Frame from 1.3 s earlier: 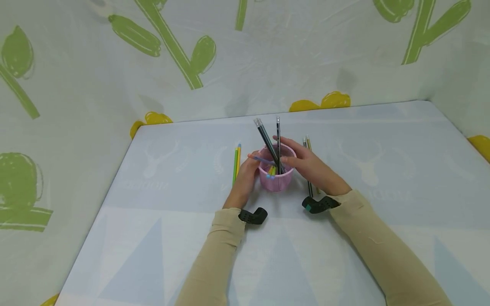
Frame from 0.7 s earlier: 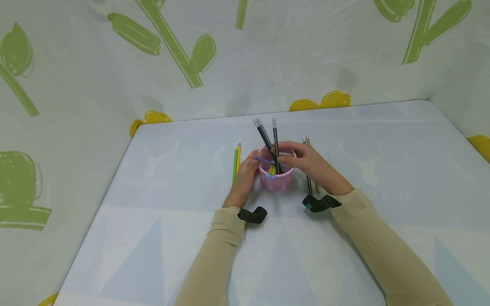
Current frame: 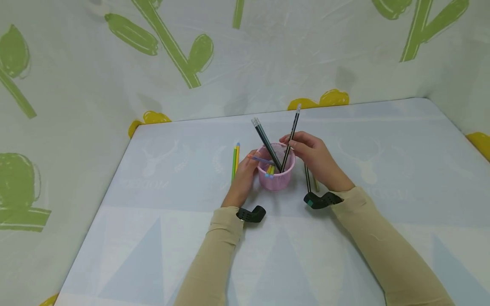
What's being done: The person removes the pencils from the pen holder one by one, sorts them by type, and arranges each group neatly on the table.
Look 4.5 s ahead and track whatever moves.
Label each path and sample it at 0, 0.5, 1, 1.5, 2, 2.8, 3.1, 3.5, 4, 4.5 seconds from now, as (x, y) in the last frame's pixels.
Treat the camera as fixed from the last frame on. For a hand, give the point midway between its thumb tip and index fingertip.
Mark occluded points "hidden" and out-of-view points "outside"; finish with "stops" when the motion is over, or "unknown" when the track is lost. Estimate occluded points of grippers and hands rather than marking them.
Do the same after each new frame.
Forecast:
black and white striped pencil: (291, 139) (298, 137) (315, 134) (319, 137) (318, 142) (317, 150) (315, 153) (313, 156) (314, 159) (315, 163)
right hand: (286, 141) (301, 133) (316, 125) (321, 126) (319, 128) (313, 133) (311, 137) stops

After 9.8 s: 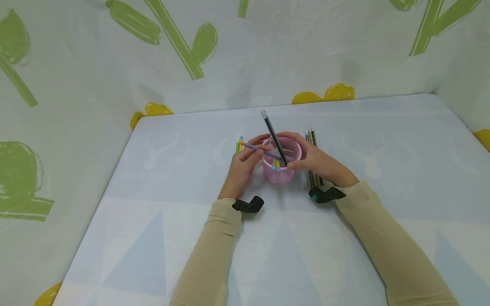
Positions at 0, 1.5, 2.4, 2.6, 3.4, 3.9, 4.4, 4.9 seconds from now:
purple pencil with pink eraser: (261, 151) (221, 153) (235, 163) stops
left hand: (265, 149) (214, 136) (235, 150) (235, 150) (241, 140) (255, 140) (261, 140) (266, 140)

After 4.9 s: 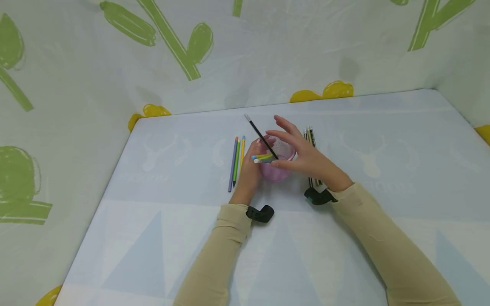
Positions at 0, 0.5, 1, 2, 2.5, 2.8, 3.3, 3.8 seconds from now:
teal pencil with white eraser: (266, 162) (266, 162) (265, 154) (267, 154) (270, 149) (272, 149) (278, 140) (310, 124)
right hand: (269, 149) (265, 157) (265, 161) (266, 162) (266, 160) (268, 158) (274, 147) (302, 119)

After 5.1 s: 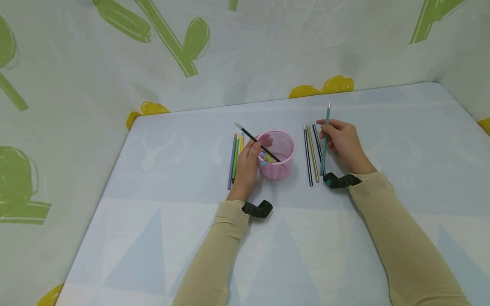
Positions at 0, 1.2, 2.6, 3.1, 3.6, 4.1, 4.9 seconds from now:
pink pen holder: (276, 156) (276, 156) (278, 155) (283, 148) stops
lime green pencil with lavender eraser: (268, 157) (268, 157) (268, 157) (273, 146) (270, 141) (249, 134) (224, 132)

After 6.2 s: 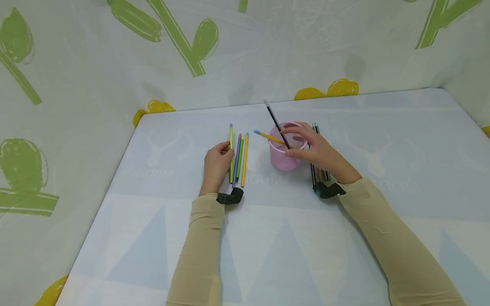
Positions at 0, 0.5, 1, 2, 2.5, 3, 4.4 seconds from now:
pink pen holder: (288, 147) (288, 147) (288, 147) (288, 148) (286, 150) (283, 154) (285, 158)
black pencil with white eraser: (277, 125) (277, 125) (277, 125) (277, 125) (277, 125) (277, 125) (273, 144)
left hand: (230, 146) (233, 148) (234, 147) (259, 137) (273, 139) (275, 142) (279, 147)

